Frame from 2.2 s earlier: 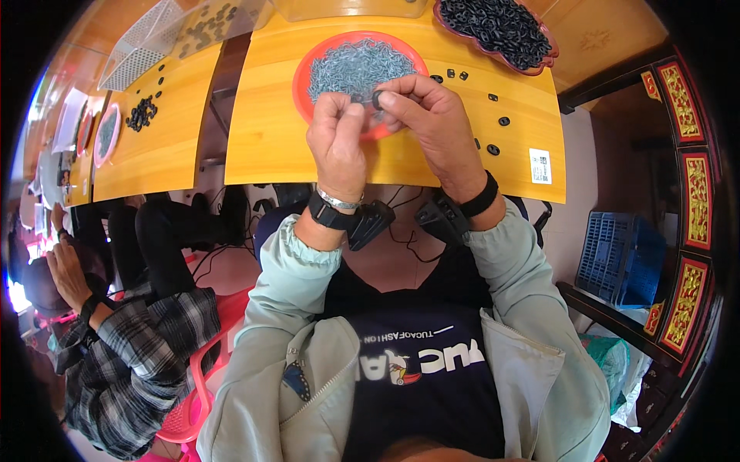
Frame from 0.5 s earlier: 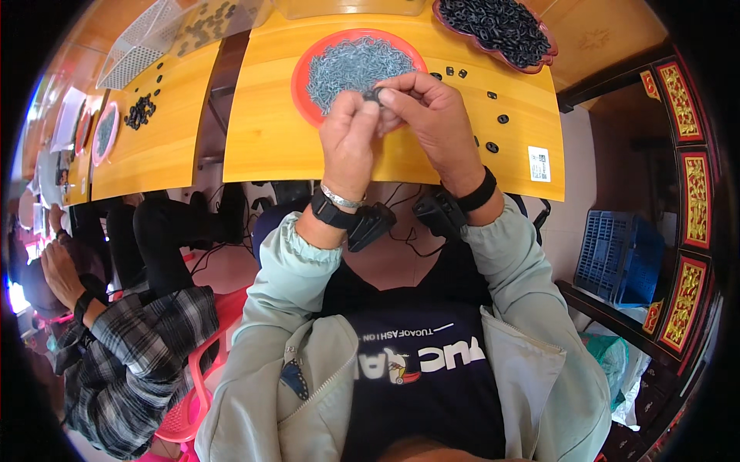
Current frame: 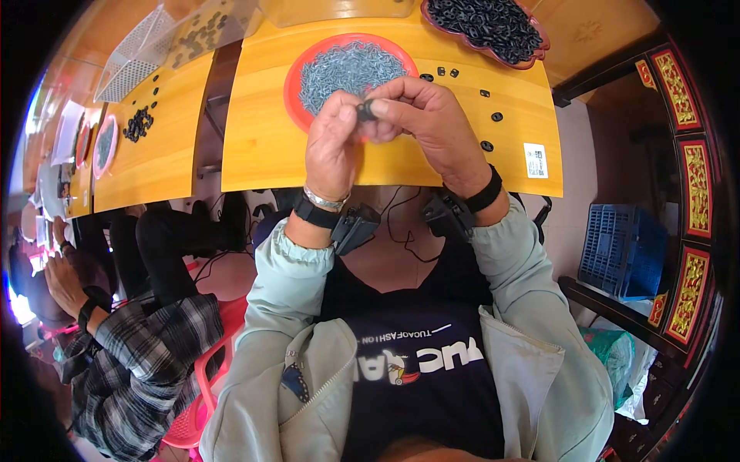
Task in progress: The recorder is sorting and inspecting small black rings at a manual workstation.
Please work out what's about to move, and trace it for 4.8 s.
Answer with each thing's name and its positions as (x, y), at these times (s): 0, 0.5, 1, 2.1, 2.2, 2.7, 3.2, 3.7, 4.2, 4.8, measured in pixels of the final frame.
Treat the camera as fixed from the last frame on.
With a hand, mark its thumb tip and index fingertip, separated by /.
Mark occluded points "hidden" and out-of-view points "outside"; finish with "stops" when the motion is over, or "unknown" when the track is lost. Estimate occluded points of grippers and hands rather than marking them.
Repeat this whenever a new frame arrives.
black oval plastic ring: (365, 111) (366, 113) (361, 117) outside outside hidden hidden hidden hidden hidden
left hand: (344, 103)/(363, 113) (352, 106)/(363, 118) (339, 111)/(366, 97) (336, 103)/(365, 94) (339, 99)/(365, 94) (320, 89)/(341, 87) (314, 85)/(332, 84) (324, 83)/(342, 82) (339, 85)/(356, 88) (343, 86)/(359, 87)
right hand: (380, 106)/(370, 103) (380, 109)/(372, 108) (374, 114)/(364, 112) outside outside (452, 62)/(456, 62) (399, 76)/(399, 69) (453, 105)/(456, 97) (441, 108)/(447, 102) (435, 100)/(438, 97)

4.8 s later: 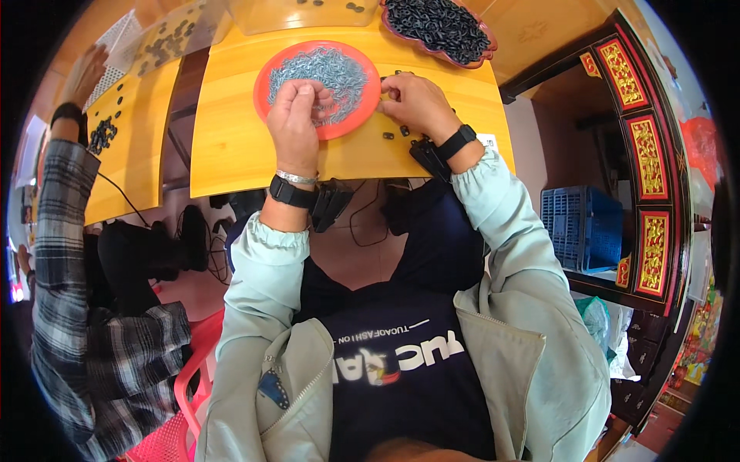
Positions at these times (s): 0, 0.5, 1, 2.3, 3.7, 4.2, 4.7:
small black plastic insert: (387, 98) (394, 84) (320, 89) (322, 96) (280, 101) stops
left hand: (305, 85)/(320, 87) (310, 87)/(324, 88) (313, 97)/(319, 96) (318, 103)/(324, 105) (274, 107)/(283, 106) stops
right hand: (386, 99)/(389, 97) (393, 90)/(395, 88) (329, 92)/(326, 84) (332, 97)/(329, 100) (335, 114)/(337, 110) (337, 144)/(340, 133) (341, 144)/(344, 138)

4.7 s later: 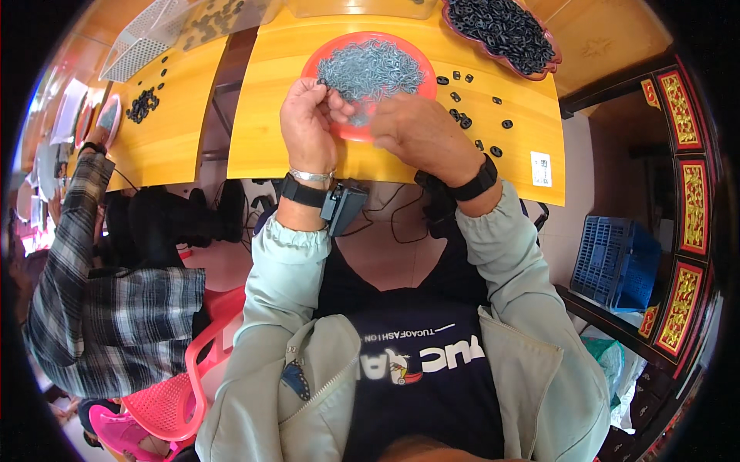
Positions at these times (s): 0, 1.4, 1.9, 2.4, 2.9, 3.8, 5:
small black plastic insert: (320, 82) (361, 88) (359, 87) (359, 85) (355, 90) (356, 88) hidden
left hand: (317, 88)/(323, 89) (356, 93)/(361, 95) (357, 92)/(360, 94) (358, 92)/(360, 94) (360, 96)/(362, 99) (352, 92)/(358, 96) (339, 81)/(346, 88)
right hand: (382, 139)/(386, 134) (382, 86)/(374, 84) (378, 87)/(370, 86) (377, 87)/(370, 85) (372, 93)/(365, 91) (372, 94)/(363, 87) (521, 112)/(522, 105)

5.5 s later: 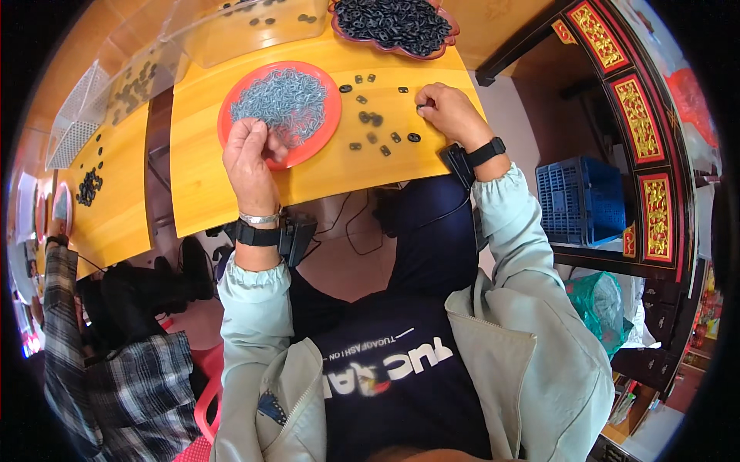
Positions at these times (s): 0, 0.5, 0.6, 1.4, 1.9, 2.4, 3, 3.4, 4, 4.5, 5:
black oval plastic ring: (420, 109) (420, 109) (420, 109) (420, 109) (420, 115) (386, 106) (277, 106) stops
left hand: (258, 123)/(267, 130) (260, 122)/(270, 129) (260, 122)/(269, 129) (258, 121)/(266, 127) (258, 122)/(265, 129) (263, 123)/(271, 127) (251, 134)/(264, 125) (255, 138)/(266, 131) (251, 136)/(259, 136) (255, 139)/(265, 135) (256, 141)/(265, 135)
right hand: (424, 109)/(424, 105) (425, 108)/(425, 104) (426, 108)/(425, 104) (429, 109)/(424, 100) (425, 116)/(427, 109) (391, 110)/(387, 101) (285, 112)/(281, 98) (286, 112)/(285, 105) (290, 114)/(281, 104) (288, 118)/(281, 107) (286, 118)/(277, 101)

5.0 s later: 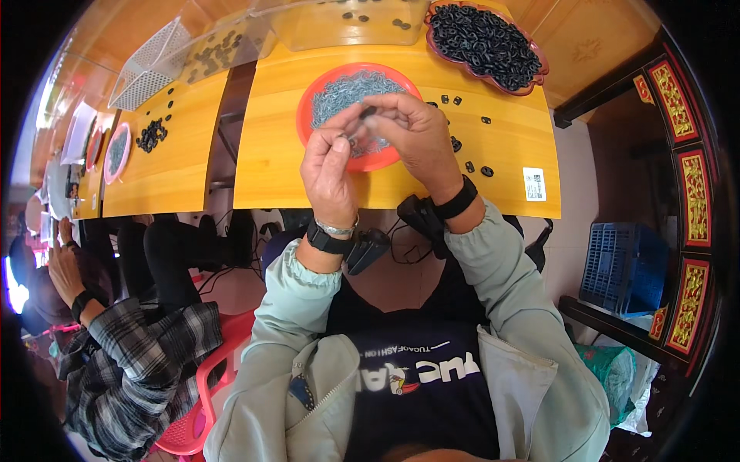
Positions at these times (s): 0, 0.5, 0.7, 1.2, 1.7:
right hand: (373, 123)/(366, 103) (374, 120)/(369, 99) (374, 119)/(366, 102) (381, 112)/(373, 113) (381, 108)/(372, 115)

